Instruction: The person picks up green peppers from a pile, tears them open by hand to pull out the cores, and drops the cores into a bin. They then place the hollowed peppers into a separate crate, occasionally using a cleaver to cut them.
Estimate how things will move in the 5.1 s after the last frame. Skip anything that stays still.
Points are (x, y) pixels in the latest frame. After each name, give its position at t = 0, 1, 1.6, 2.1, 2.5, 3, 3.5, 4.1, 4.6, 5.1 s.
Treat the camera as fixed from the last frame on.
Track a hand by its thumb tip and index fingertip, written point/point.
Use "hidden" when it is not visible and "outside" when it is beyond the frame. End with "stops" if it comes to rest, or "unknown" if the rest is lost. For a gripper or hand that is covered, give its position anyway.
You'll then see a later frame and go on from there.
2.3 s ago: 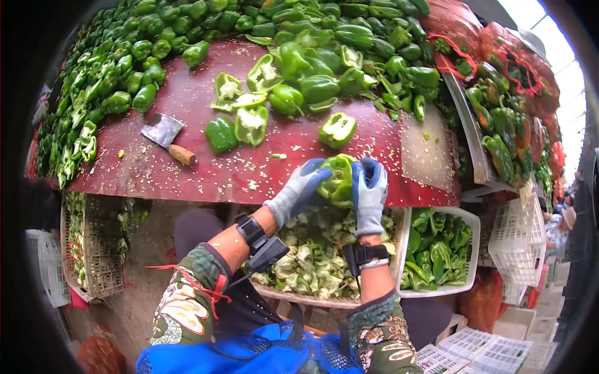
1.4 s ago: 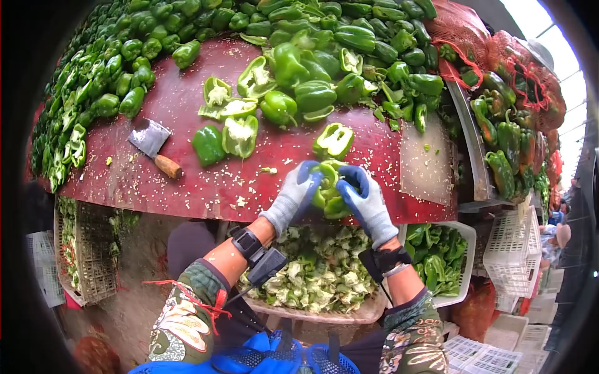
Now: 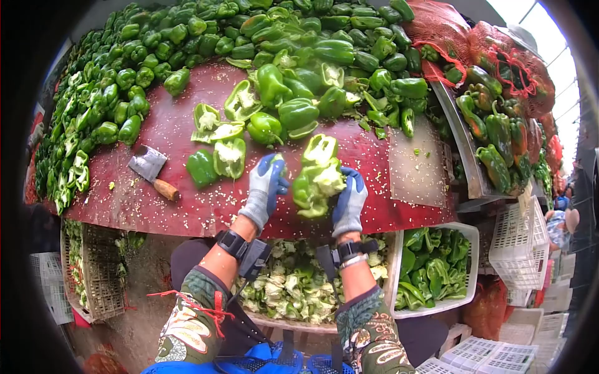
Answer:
split green bell pepper: (315, 189) (295, 182) (300, 179) (289, 189) stops
left hand: (280, 159)/(280, 156) (299, 177)/(290, 165) (297, 157)/(302, 156) (282, 148)/(276, 143) (447, 261)/(446, 226) (369, 290)/(368, 275) (301, 250)/(306, 243) (319, 301)/(321, 285) (325, 298)/(330, 290) (319, 300)/(325, 292)
right hand: (347, 176)/(339, 169) (284, 192)/(305, 157) (302, 174)/(314, 154) (414, 241)/(400, 226) (412, 286)/(411, 271) (374, 296)/(387, 272) (333, 247)/(317, 239) (341, 267)/(310, 269) (320, 287)/(322, 269) (321, 297)/(319, 272)

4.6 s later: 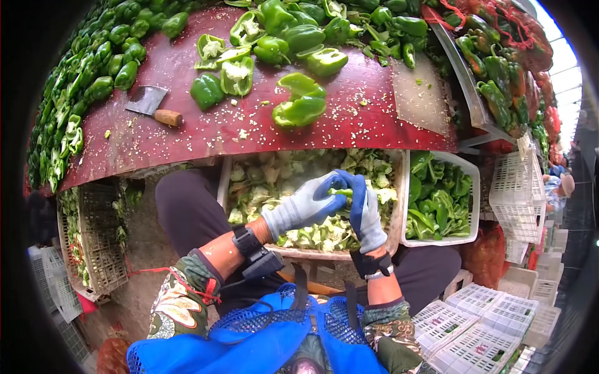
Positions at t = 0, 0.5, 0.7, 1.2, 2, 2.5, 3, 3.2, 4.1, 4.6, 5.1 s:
split green bell pepper: (299, 100) (299, 100) (299, 100) (299, 100) (304, 98) (363, 165) (481, 199) (466, 186) hidden hidden hidden
green pepper half: (327, 62) (327, 62) (327, 62) (327, 62) (327, 62) (327, 62) (327, 62) (327, 62) (327, 62) (338, 77) (330, 109)
left hand: (348, 197)/(351, 191) (341, 202)/(345, 196) (342, 201)/(346, 191) (371, 200)/(375, 193) (293, 116)/(290, 106) (359, 175)/(358, 161) (438, 190)/(431, 182) (401, 208)/(395, 202) (344, 122)/(341, 108) (303, 86)/(290, 67) (325, 123)/(324, 104)
right hand: (339, 191)/(341, 171) (337, 211)/(332, 188) (338, 210)/(329, 187) (371, 211)/(372, 197) (305, 90)/(315, 81) (379, 179)/(379, 167) (493, 208)/(497, 200) (472, 223)/(477, 214) (455, 150)/(458, 141) (342, 75)/(348, 67) (324, 128)/(346, 97)

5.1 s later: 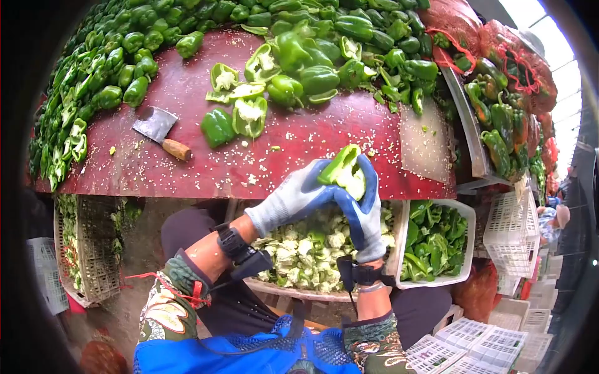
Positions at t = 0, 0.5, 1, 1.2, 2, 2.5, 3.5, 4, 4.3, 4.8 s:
green pepper half: (343, 172) (331, 168) (357, 200) (386, 230) (358, 207) (337, 217) (398, 221) (424, 209) hidden hidden
green pepper half: (249, 116) (249, 116) (249, 116) (249, 116) (249, 116) (249, 116) (249, 116) (249, 116) (264, 118) (309, 181)
green pepper half: (224, 79) (224, 79) (224, 79) (224, 79) (224, 79) (224, 79) (224, 79) (224, 79) (224, 79) (289, 156)
small green pepper half: (247, 91) (247, 91) (247, 91) (247, 91) (247, 91) (247, 91) (247, 91) (247, 91) (249, 91) (265, 128)
left hand: (338, 188)/(337, 164) (328, 167)/(330, 140) (296, 136)/(296, 139) (394, 142)/(392, 138) (356, 220)/(363, 196) (343, 229)/(341, 214) (341, 212)/(341, 190) (256, 136)/(247, 119) (254, 115)/(258, 96) (302, 188)/(309, 166)
right hand: (337, 193)/(359, 159) (343, 184)/(335, 173) (370, 209)/(356, 193) (394, 240)/(386, 225) (379, 206)/(358, 203) (347, 222)/(345, 215) (396, 236)/(410, 209) (430, 222)/(432, 200) (409, 204)/(415, 189) (304, 198)/(311, 159)

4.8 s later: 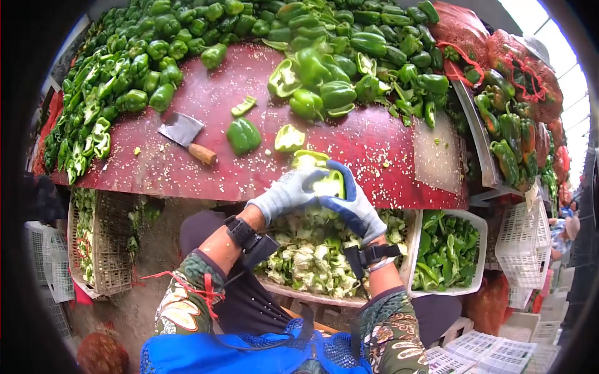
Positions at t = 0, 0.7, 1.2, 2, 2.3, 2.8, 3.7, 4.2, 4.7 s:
green pepper half: (328, 185) (346, 203) (354, 207) (366, 246) (442, 248) hidden hidden hidden hidden
green pepper half: (310, 162) (315, 152) (315, 152) (315, 152) (318, 146) (318, 153) (360, 214) (351, 242) (343, 263)
left hand: (322, 192)/(328, 171) (332, 211)/(344, 183) (349, 222)/(343, 207) (337, 219)/(338, 209) (334, 179)/(334, 161) (316, 172)/(323, 144) (351, 230)/(358, 205) (350, 253)/(353, 233) (350, 280)/(360, 259)
right hand: (324, 199)/(330, 165) (348, 197)/(346, 189) (350, 204)/(349, 207) (365, 240)/(366, 239) (433, 244)/(441, 238) (345, 163)/(350, 154) (368, 209)/(368, 194) (352, 224)/(349, 214) (366, 253)/(352, 244)

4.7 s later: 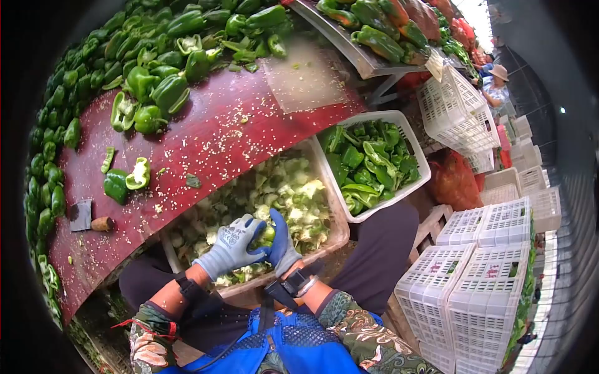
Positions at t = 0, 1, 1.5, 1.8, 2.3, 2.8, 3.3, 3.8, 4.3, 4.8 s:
green pepper half: (265, 236) (286, 232) (279, 225) (271, 204) (249, 196) (266, 194) (266, 199) (362, 149) hidden hidden
small green pepper half: (139, 174) (139, 174) (139, 174) (139, 174) (139, 174) (139, 174) (139, 174) (178, 180) (224, 187) (230, 187)
left hand: (266, 251)/(263, 226) (300, 247)/(289, 228) (258, 204)/(255, 199) (220, 211)/(212, 199) (247, 227)/(241, 213) (225, 223)/(220, 201) (255, 226)/(248, 215) (155, 179)/(142, 159) (210, 198)/(198, 166) (219, 199)/(217, 189)
right hand: (273, 214)/(259, 213) (293, 234)/(293, 217) (296, 211)/(280, 205) (264, 206)/(261, 195) (231, 193)/(232, 183) (259, 181)/(252, 169) (262, 192)/(256, 185) (355, 144)/(357, 133) (205, 170)/(200, 161) (217, 173)/(214, 171)

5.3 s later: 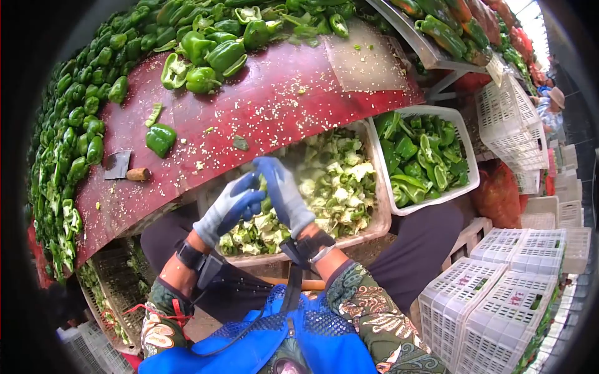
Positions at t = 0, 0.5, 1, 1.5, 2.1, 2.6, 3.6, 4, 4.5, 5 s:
small green pepper half: (263, 185) (302, 234) (322, 220) (344, 229) (354, 211) (374, 168) hidden hidden hidden hidden
ribbed green bell pepper: (226, 54) (226, 54) (226, 54) (226, 54) (226, 54) (226, 54) (258, 53) (279, 121) (273, 132) (274, 119)
left hand: (263, 191)/(267, 184) (312, 236)/(310, 227) (335, 221)/(336, 221) (350, 233)/(345, 226) (323, 191)/(322, 180) (303, 176)/(303, 159) (233, 121)/(220, 106) (281, 149)/(264, 95) (251, 122)/(254, 103) (250, 104)/(261, 95)
right hand: (260, 168)/(254, 165) (304, 229)/(297, 214) (333, 212)/(326, 210) (351, 216)/(340, 207) (382, 197)/(364, 191) (380, 168)/(382, 157) (249, 54)/(256, 45) (287, 120)/(279, 103) (317, 118)/(283, 113) (297, 107)/(314, 86)

